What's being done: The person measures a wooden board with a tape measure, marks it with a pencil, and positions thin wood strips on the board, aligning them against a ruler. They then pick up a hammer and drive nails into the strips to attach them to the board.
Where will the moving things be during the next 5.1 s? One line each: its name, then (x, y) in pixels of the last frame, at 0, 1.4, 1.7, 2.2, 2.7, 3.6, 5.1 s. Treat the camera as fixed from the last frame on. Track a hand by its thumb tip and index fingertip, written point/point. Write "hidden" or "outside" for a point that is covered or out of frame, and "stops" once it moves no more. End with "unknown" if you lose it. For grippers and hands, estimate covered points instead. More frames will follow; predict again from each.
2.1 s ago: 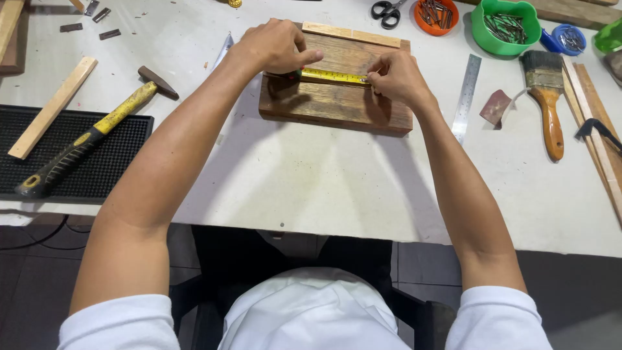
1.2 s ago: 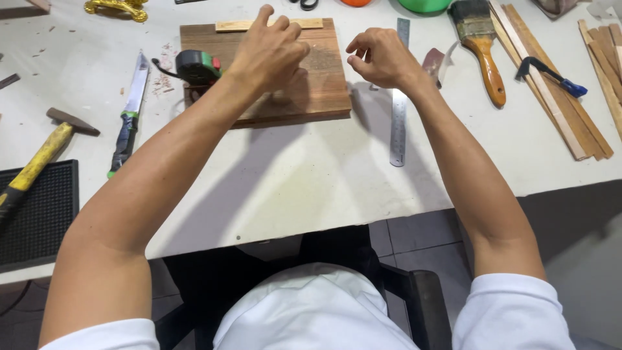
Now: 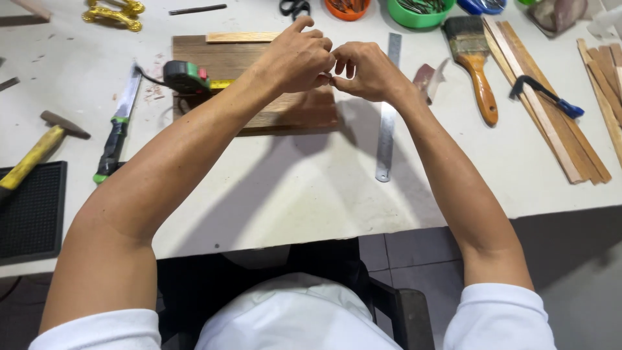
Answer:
green and black tape measure: (185, 77) (211, 92) (212, 93) (212, 92) (211, 84) (198, 73) (83, 70)
small white chalk piece: (330, 77) (233, 102) (229, 99) (237, 95) (231, 104) (225, 110) hidden
left hand: (324, 80)/(317, 72) (216, 103)/(223, 100) (214, 99)/(222, 96) (211, 102)/(223, 94) (200, 102)/(201, 82) (196, 77)/(196, 71) (55, 75)/(27, 59)
right hand: (331, 79)/(335, 70) (242, 103)/(240, 99) (241, 107)/(241, 102) (246, 94)/(247, 91) (243, 93)/(240, 85) (266, 58)/(275, 72) (72, 71)/(39, 53)

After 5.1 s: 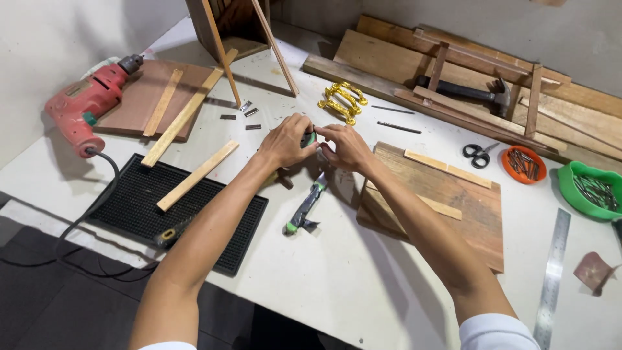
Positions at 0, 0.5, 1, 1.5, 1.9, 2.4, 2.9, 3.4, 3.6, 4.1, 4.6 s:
green and black tape measure: (306, 139) (304, 135) (289, 130) (290, 137) stops
short pale wood strip: (416, 199) (416, 199) (416, 199) (400, 193) (416, 196) (409, 204) stops
left hand: (316, 146)/(307, 131) (309, 141)/(302, 129) (329, 150)/(323, 139) (396, 196)/(393, 188) (426, 216)/(406, 202) (411, 200)/(408, 195) (417, 203)/(417, 199) (415, 196)/(415, 192) (417, 192)/(418, 191) (418, 201)/(418, 199) (416, 202)/(414, 199)
right hand: (325, 146)/(313, 129) (319, 141)/(309, 128) (335, 154)/(328, 141) (415, 190)/(408, 183) (430, 212)/(428, 203) (424, 205)/(422, 200) (422, 204)/(421, 203) (426, 205)/(424, 204) stops

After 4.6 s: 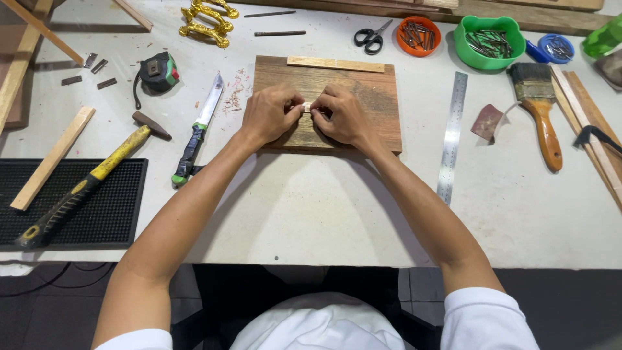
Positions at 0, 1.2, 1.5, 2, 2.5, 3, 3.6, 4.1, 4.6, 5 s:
small white chalk piece: (307, 108) (443, 162) (439, 154) (435, 151) (431, 149) (427, 146) stops
short pale wood strip: (306, 105) (306, 105) (306, 105) (306, 105) (306, 105) (308, 113) (334, 106) (340, 86) stops
left hand: (301, 107)/(299, 104) (439, 162)/(444, 159) (436, 155)/(439, 152) (435, 153)/(434, 154) (384, 129)/(379, 124) (297, 122)/(294, 110) (318, 108)/(315, 108) (325, 84)/(322, 86) (322, 80)/(323, 79) (321, 79)/(324, 76)
right hand: (315, 113)/(317, 110) (449, 169)/(452, 166) (445, 159)/(446, 158) (444, 156)/(444, 153) (395, 126)/(396, 121) (321, 123)/(317, 109) (351, 116)/(354, 113) (357, 89)/(360, 87) (358, 83)/(359, 81) (358, 82)/(359, 78)

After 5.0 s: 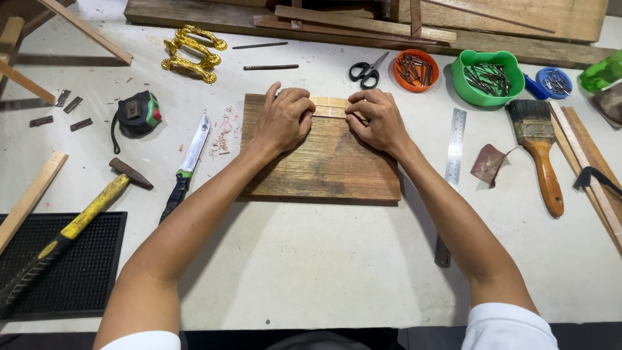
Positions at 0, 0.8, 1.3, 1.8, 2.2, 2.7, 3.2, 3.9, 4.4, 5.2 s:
short pale wood strip: (329, 112) (329, 112) (318, 117) stops
long thin reddish wood strip: (593, 180) (593, 180) (593, 180) (593, 180) (593, 180) (593, 180) (593, 180) (603, 199) (621, 208) (481, 153)
black and blue pry bar: (604, 181) (604, 181) (604, 181) (604, 181) (604, 181) (604, 181) (615, 195) (608, 185) stops
left hand: (308, 114)/(311, 111) (312, 114)/(306, 110) (373, 157)/(375, 141) (427, 184)/(427, 171) (501, 221)/(505, 210) (575, 222)/(577, 207) (590, 193)/(594, 185) (594, 193)/(606, 179) (613, 195)/outside (472, 151)/(468, 143)
right hand: (348, 119)/(349, 113) (347, 130)/(347, 117) (429, 167)/(431, 148) (476, 192)/(481, 173) (562, 240)/(573, 222) outside (608, 217)/(611, 211) (604, 214)/(608, 207) outside (502, 175)/(503, 166)

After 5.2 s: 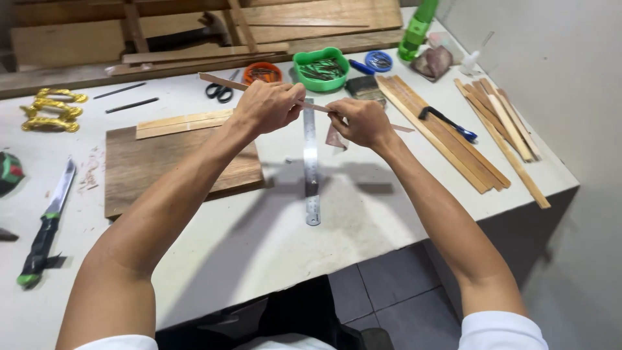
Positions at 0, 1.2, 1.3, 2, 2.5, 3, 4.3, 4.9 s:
long thin reddish wood strip: (311, 106) (183, 137) (183, 140) (167, 154) (158, 159) stops
left hand: (300, 106)/(293, 100) (169, 146)/(160, 139) (170, 148)/(162, 140) (173, 153)/(171, 147) (165, 159)/(162, 155) (169, 157)/(166, 158) (105, 219)/(79, 199) (13, 226)/outside
right hand: (331, 117)/(329, 110) (200, 144)/(199, 133) (200, 147)/(198, 133) (186, 152)/(182, 143) (210, 149)/(211, 141) (200, 154)/(200, 148) (127, 188)/(119, 173) (31, 201)/(19, 180)

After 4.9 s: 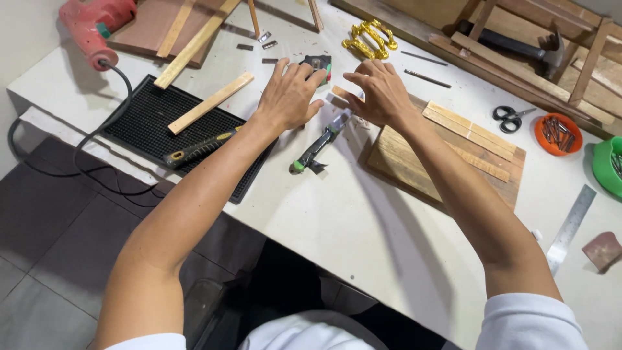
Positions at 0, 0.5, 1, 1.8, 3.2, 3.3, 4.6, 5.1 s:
green and black tape measure: (317, 68) (317, 68) (323, 58) (378, 73) (466, 156) (467, 157) stops
left hand: (322, 105)/(323, 71) (325, 70)/(318, 27) (326, 78)/(321, 39) (393, 83)/(381, 70) (478, 168)/(481, 162) (477, 168)/(482, 162) (478, 165)/(479, 166) (482, 164)/(478, 167)
right hand: (342, 96)/(345, 76) (341, 57)/(331, 34) (342, 60)/(329, 38) (395, 79)/(389, 65) (531, 184)/(533, 184) (532, 183)/(533, 183) (522, 190)/(524, 180) (526, 190)/(526, 176)

